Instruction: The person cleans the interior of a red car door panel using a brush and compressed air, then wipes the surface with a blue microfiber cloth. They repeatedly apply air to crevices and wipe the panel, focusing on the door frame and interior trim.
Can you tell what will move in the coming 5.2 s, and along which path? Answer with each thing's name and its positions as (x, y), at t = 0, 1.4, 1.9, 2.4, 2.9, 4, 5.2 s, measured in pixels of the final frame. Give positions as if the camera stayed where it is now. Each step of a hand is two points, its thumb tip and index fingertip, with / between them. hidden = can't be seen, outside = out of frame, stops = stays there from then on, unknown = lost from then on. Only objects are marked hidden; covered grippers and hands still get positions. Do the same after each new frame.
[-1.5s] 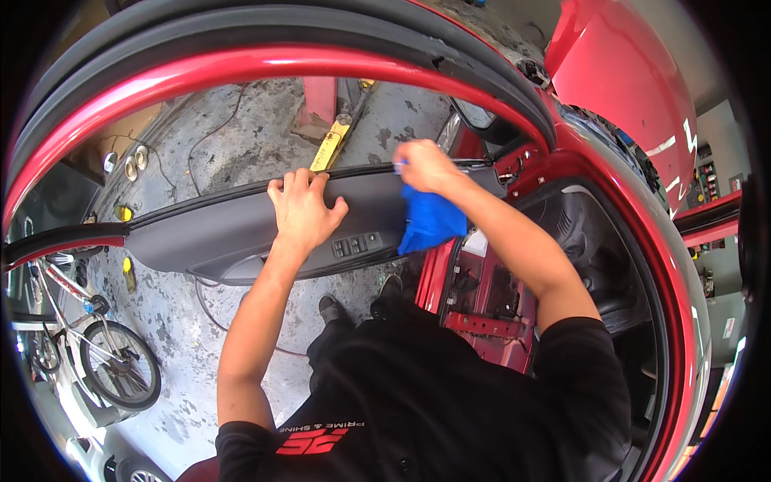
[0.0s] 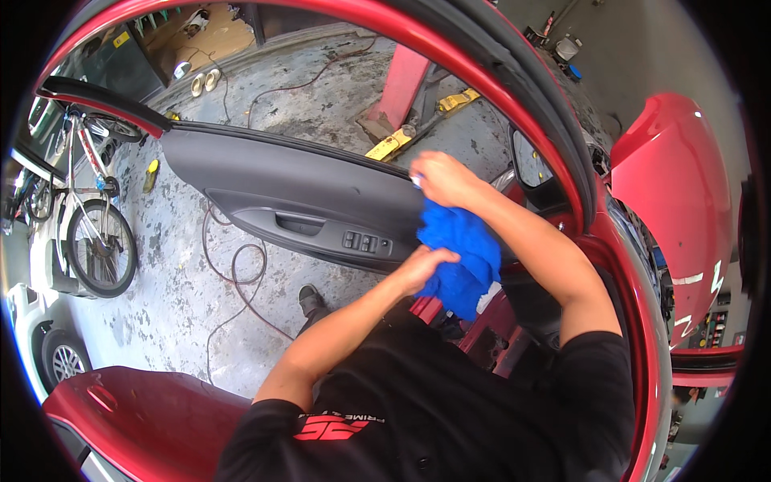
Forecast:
blue microfiber cloth: (460, 255) (416, 240) (406, 239) (343, 206) (310, 182) (267, 181) (277, 196)
left hand: (455, 254)/(464, 244) (391, 230)/(401, 218) (378, 233)/(390, 219) (321, 205)/(331, 193) (283, 176)/(289, 162) (230, 180)/(240, 167) (245, 187)/(257, 178)
right hand: (423, 179)/(417, 177) (394, 164)/(389, 160) (384, 160)/(377, 156) (311, 140)/(305, 136) (240, 125)/(237, 122) (220, 122)/(216, 118) (239, 132)/(237, 127)

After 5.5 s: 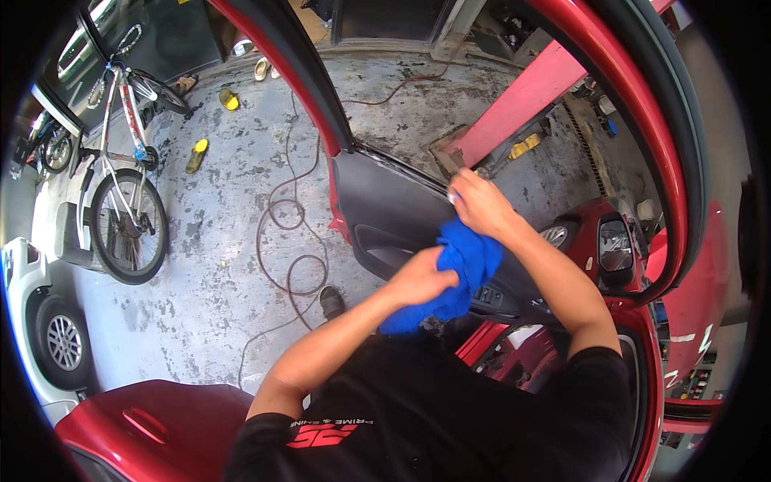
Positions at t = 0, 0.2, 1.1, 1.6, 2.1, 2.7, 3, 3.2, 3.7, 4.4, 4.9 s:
blue microfiber cloth: (458, 271) (387, 236) (503, 279) (474, 288) (440, 356) outside outside hidden hidden hidden hidden
black air cleaning gun with yellow tip: hidden hidden hidden hidden (439, 425) (439, 425) (439, 425) (439, 425) (435, 430) (496, 418) (584, 385)
red air hose: (295, 283) (295, 283) (295, 283) (295, 283) (295, 283) (295, 283) (295, 283) (295, 283) (295, 283) (429, 451) (528, 423)
left hand: (454, 280)/(461, 268) (399, 237)/(405, 223) (505, 298)/(516, 282) (492, 277)/(496, 290) (486, 373)/(485, 374) (456, 368)/(450, 363) (459, 375)/(451, 369) (461, 377)/(455, 371) (432, 342)/(426, 332) (412, 326)/(414, 320) (542, 411)/(534, 423)
right hand: (455, 197)/(453, 191) (371, 155)/(370, 148) (568, 294)/(578, 288) (485, 333)/(508, 322) (470, 376)/(485, 382) outside outside (458, 465)/(454, 468) (425, 430)/(424, 428) (491, 430)/(479, 433) (593, 401)/(591, 390)

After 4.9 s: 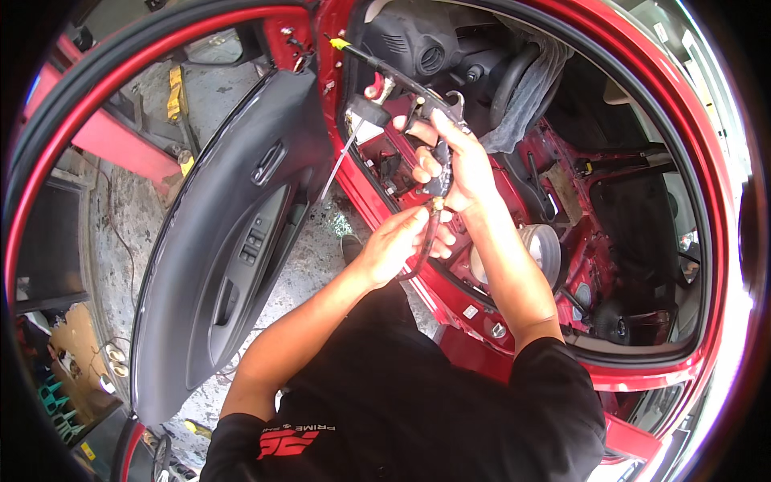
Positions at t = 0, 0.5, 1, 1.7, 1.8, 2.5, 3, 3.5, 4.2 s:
black air cleaning gun with yellow tip: (416, 106) (410, 106) (405, 90) (400, 83) (389, 78) (358, 53) (348, 28) (334, 22) (317, 20)
red air hose: (423, 253) (417, 238) (415, 251) (448, 216) (465, 212) (476, 136) (483, 138) (472, 134) (464, 117)
left hand: (418, 213)/(442, 217) (423, 193)/(436, 208) (418, 218)/(438, 223) (449, 228)/(452, 229) (443, 237)/(441, 227) (502, 136)/(502, 170) (471, 192)/(458, 174) (309, 152)/(278, 129) (291, 130)/(253, 108)
right hand: (439, 114)/(419, 107) (412, 129)/(418, 90) (412, 109)/(420, 73) (405, 94)/(398, 77) (398, 78)/(389, 66) (352, 44)/(349, 45) (334, 13)/(362, 26) (315, 9)/(341, 17) (293, 12)/(329, 14)

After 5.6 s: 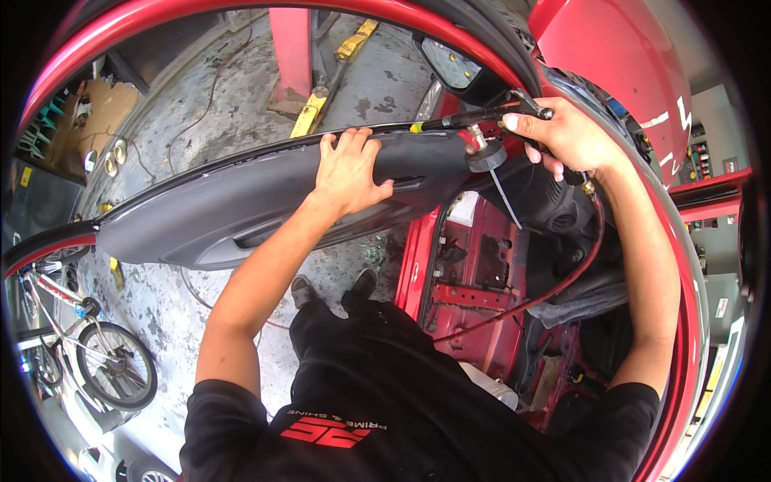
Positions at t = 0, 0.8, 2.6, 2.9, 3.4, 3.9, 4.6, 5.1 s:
black air cleaning gun with yellow tip: (498, 124) (441, 120) (186, 161) (149, 168) (118, 185) (352, 142) (545, 169) (505, 155)
red air hose: (558, 289) (534, 286) (350, 269) (291, 266) (250, 278) (451, 345) (548, 323) (543, 314)
left hand: (384, 183)/(374, 146) (330, 186)/(313, 154) (176, 221)/(156, 216) (150, 226)/(131, 223) (140, 233)/(122, 228) (243, 212)/(224, 171) (388, 184)/(387, 141) (360, 186)/(354, 143)
right hand: (504, 117)/(521, 137) (448, 121)/(453, 124) (185, 155)/(213, 152) (142, 165)/(168, 157) (113, 188)/(135, 175) (371, 154)/(379, 135) (551, 175)/(551, 182) (521, 163)/(517, 161)

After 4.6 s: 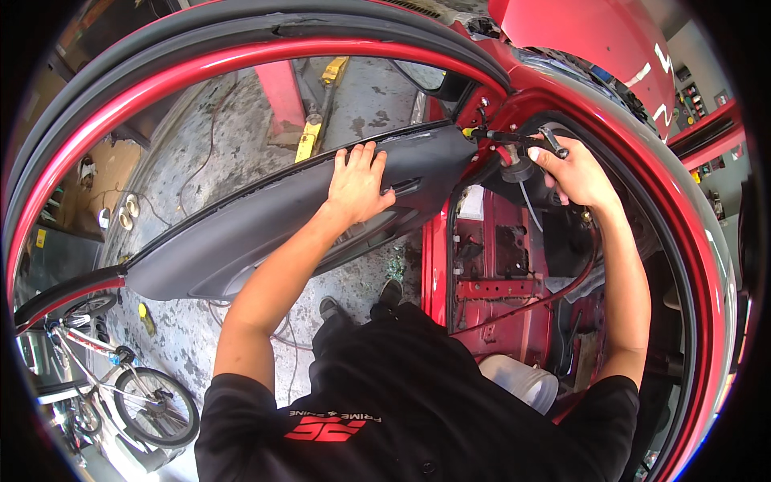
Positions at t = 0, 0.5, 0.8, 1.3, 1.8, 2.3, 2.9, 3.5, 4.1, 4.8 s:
black air cleaning gun with yellow tip: (525, 146) (481, 141) (437, 141) (340, 160) (237, 189) (182, 210) (129, 248) (125, 249) (135, 231) (143, 220)
red air hose: (560, 293) (549, 282) (528, 282) (474, 280) (381, 286) (301, 295) (224, 306) (221, 306) (239, 307) (247, 295)
left hand: (388, 192)/(379, 153) (362, 199)/(349, 160) (331, 211)/(314, 173) (272, 234)/(249, 199) (220, 253)/(192, 226) (185, 268)/(153, 250) (173, 277)/(140, 269) (173, 278)/(142, 269) (175, 266)/(142, 253) (130, 264)/(133, 255)
right hand: (531, 150)/(535, 157) (495, 145)/(494, 144) (454, 149)/(452, 139) (349, 160)/(359, 146) (239, 189)/(255, 170) (178, 215)/(194, 193) (127, 254)/(141, 235) (121, 258)/(135, 236) (129, 239)/(148, 216) (138, 229)/(154, 201)

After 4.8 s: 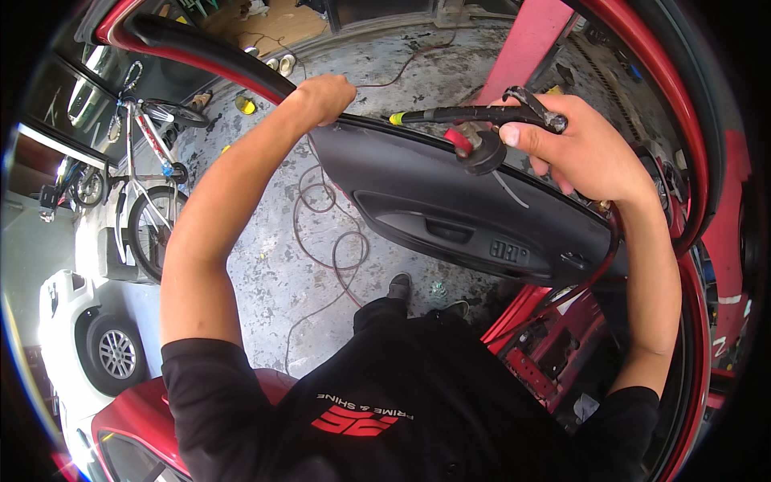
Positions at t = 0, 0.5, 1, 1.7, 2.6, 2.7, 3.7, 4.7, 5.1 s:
black air cleaning gun with yellow tip: (492, 123) (504, 123) (537, 150) (638, 254) (666, 302) (666, 301) (668, 322) (656, 325) (605, 386)
red air hose: (578, 289) (594, 288) (597, 311) (609, 383) (619, 405) (620, 404) (630, 407) hidden hidden
left hand: (320, 113)/(330, 110) (331, 98)/(347, 95) (359, 115)/(363, 117) (519, 219)/(535, 180) (589, 260)/(606, 226) (591, 260)/(607, 227) (601, 257)/(614, 231) (599, 232)/(610, 223) (620, 229)/(605, 233)
right hand: (505, 132)/(503, 119) (521, 136)/(512, 125) (555, 163)/(548, 150) (645, 266)/(643, 257) (669, 308)/(663, 311) (669, 306)/(664, 309) (669, 334)/(663, 333) (655, 341)/(652, 333) (597, 400)/(601, 387)

